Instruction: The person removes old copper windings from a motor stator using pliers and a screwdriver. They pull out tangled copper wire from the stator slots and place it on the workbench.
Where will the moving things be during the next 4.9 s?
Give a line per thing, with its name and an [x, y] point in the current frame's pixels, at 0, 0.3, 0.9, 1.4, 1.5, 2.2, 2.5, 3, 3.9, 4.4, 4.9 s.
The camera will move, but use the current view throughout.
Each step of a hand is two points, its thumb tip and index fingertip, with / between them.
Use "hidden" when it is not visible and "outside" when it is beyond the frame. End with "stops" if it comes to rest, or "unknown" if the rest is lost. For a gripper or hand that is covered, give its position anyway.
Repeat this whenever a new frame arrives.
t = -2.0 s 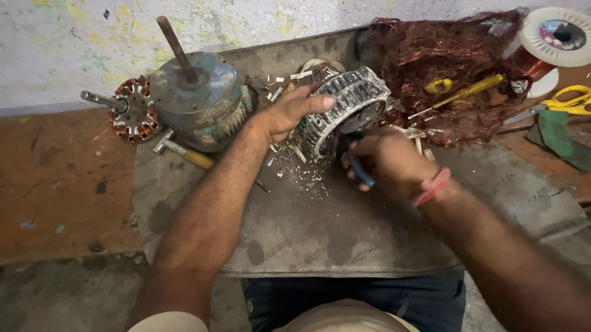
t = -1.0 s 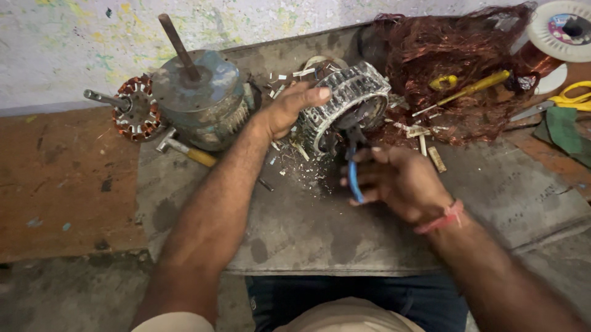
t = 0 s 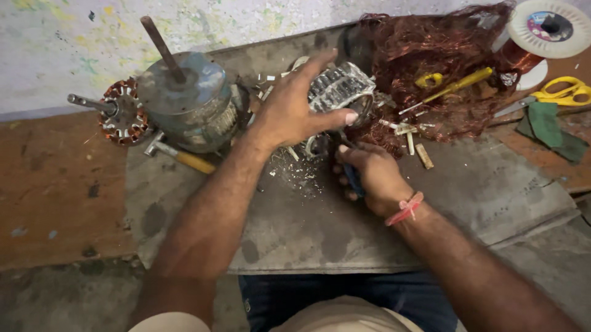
silver motor stator: [337, 101] [334, 101] [331, 100] [335, 102] [332, 104] stops
blue-handled long-nose pliers: [347, 164] [335, 159] [424, 188] [462, 116] stops
small tangled clump of copper wire: [380, 138] [369, 143] [354, 146] [354, 146] [354, 146] [346, 137] [344, 135] [370, 156] [344, 160] [345, 166] [351, 166]
left hand: [349, 120]/[327, 54] [350, 112]/[327, 62] [342, 111]/[323, 60] [336, 104]/[328, 62] [335, 105]/[329, 63] [334, 105]/[327, 64] [334, 105]/[328, 63] [335, 106]/[329, 66] [328, 95]/[328, 65] [313, 78]/[313, 59] [317, 95]/[323, 66]
right hand: [343, 151]/[340, 154] [333, 180]/[340, 167] [426, 183]/[414, 177] [402, 143]/[417, 120] [354, 162]/[366, 126] [347, 163]/[334, 135] [339, 157]/[337, 139] [321, 190]/[323, 168] [337, 176]/[351, 166] [349, 205]/[360, 173] [444, 150]/[474, 132]

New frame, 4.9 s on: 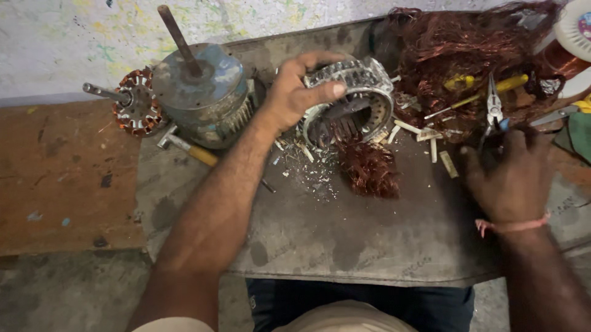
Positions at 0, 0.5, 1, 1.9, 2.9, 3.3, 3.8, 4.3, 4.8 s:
silver motor stator: [347, 101] [349, 103] [349, 103] [357, 105] [349, 110] [349, 110] [349, 110] [358, 106] [361, 102]
left hand: [336, 93]/[344, 62] [347, 99]/[347, 64] [344, 98]/[344, 66] [363, 111]/[349, 57] [343, 187]/[358, 154] [340, 186]/[362, 153] [338, 184]/[356, 152] [378, 107]/[360, 52] [383, 104]/[358, 58]
right hand: [468, 157]/[504, 139] [383, 158]/[391, 139] [359, 169]/[364, 149] [353, 177]/[369, 150] [364, 181]/[381, 154] [370, 179]/[381, 155] [368, 176]/[379, 151] [377, 172]/[381, 150] [390, 164]/[388, 148]

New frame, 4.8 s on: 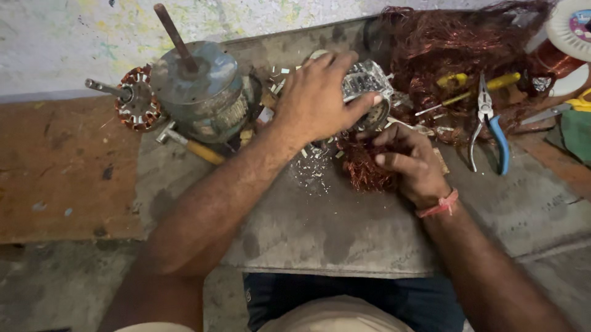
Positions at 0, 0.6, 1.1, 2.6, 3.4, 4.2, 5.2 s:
blue-handled long-nose pliers: [487, 119] [487, 119] [502, 138] [414, 107] [414, 108] [415, 107] [386, 153]
small tangled clump of copper wire: [368, 167] [354, 167] stops
left hand: [374, 100]/[350, 54] [370, 100]/[352, 52] [367, 100]/[349, 51] [360, 97]/[359, 54] stops
right hand: [382, 160]/[380, 144] [445, 129]/[468, 123] [501, 177]/[492, 162] [437, 135]/[422, 112] [446, 143]/[425, 120] [439, 144]/[428, 118] [398, 182]/[386, 165]

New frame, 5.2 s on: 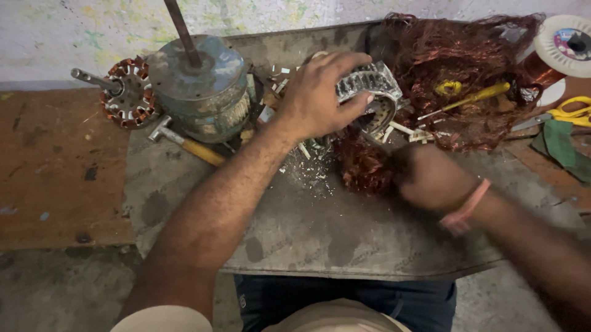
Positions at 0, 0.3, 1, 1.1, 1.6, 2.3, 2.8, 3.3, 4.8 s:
blue-handled long-nose pliers: [388, 154] [376, 145] [429, 170] [412, 167] [401, 156] [389, 166] [376, 146] [384, 157] [389, 152]
right hand: [399, 181]/[386, 165] [385, 175]/[393, 156] [441, 179]/[439, 177] [435, 166]/[422, 164] [426, 144]/[415, 158] [405, 155]/[391, 159] [390, 185]/[384, 148] [392, 148]/[384, 157] [399, 172]/[399, 160]

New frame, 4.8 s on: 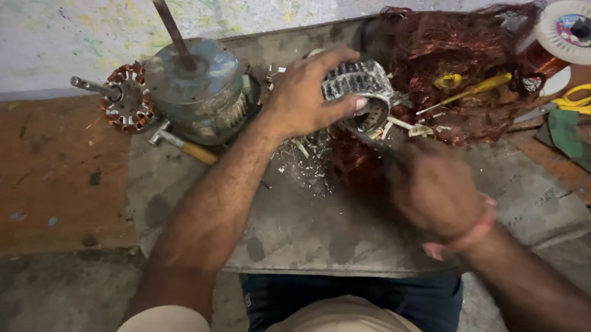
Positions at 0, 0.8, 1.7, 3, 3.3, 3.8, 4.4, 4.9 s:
blue-handled long-nose pliers: [385, 152] [462, 135] stops
small tangled clump of copper wire: [358, 164] [350, 162] [335, 165] [364, 153] [363, 152] [358, 156] stops
left hand: [359, 105]/[353, 56] [317, 89]/[315, 77] [320, 83]/[308, 75] [317, 86]/[313, 79] [315, 83]/[309, 78] [320, 80]/[318, 80] [315, 85]/[313, 80] [316, 81]/[320, 79]
right hand: [395, 171]/[396, 159] [338, 190]/[361, 134] [336, 183]/[328, 131] [363, 169]/[365, 131] [360, 169]/[364, 133] [357, 178]/[357, 142] [359, 182]/[351, 141] [361, 180]/[355, 145]

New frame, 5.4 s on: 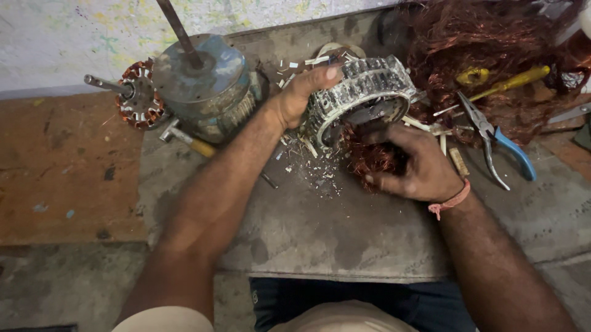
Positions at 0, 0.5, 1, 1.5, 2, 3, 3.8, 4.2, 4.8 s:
blue-handled long-nose pliers: [490, 136] [490, 136] [490, 136] [490, 136] [490, 136] [446, 177] [363, 176] [411, 160] [403, 123]
small tangled clump of copper wire: [375, 158] [376, 158] [373, 158] [359, 168] [362, 165] [373, 161] [356, 158] [369, 161] [369, 161]
left hand: [331, 76]/[339, 69] [330, 72]/[338, 72] [333, 73]/[342, 68] [336, 67]/[345, 65] [334, 64]/[347, 64] [334, 68]/[335, 63] [334, 65]/[347, 66] [337, 60]/[348, 58] [347, 57]/[354, 58]
right hand: [373, 181]/[371, 143] [378, 181]/[373, 145] [369, 181]/[370, 144] [362, 185]/[359, 165] [357, 196]/[360, 154] [451, 184]/[456, 193] [393, 207]/[387, 181] [418, 186]/[419, 160] [399, 156]/[416, 123]

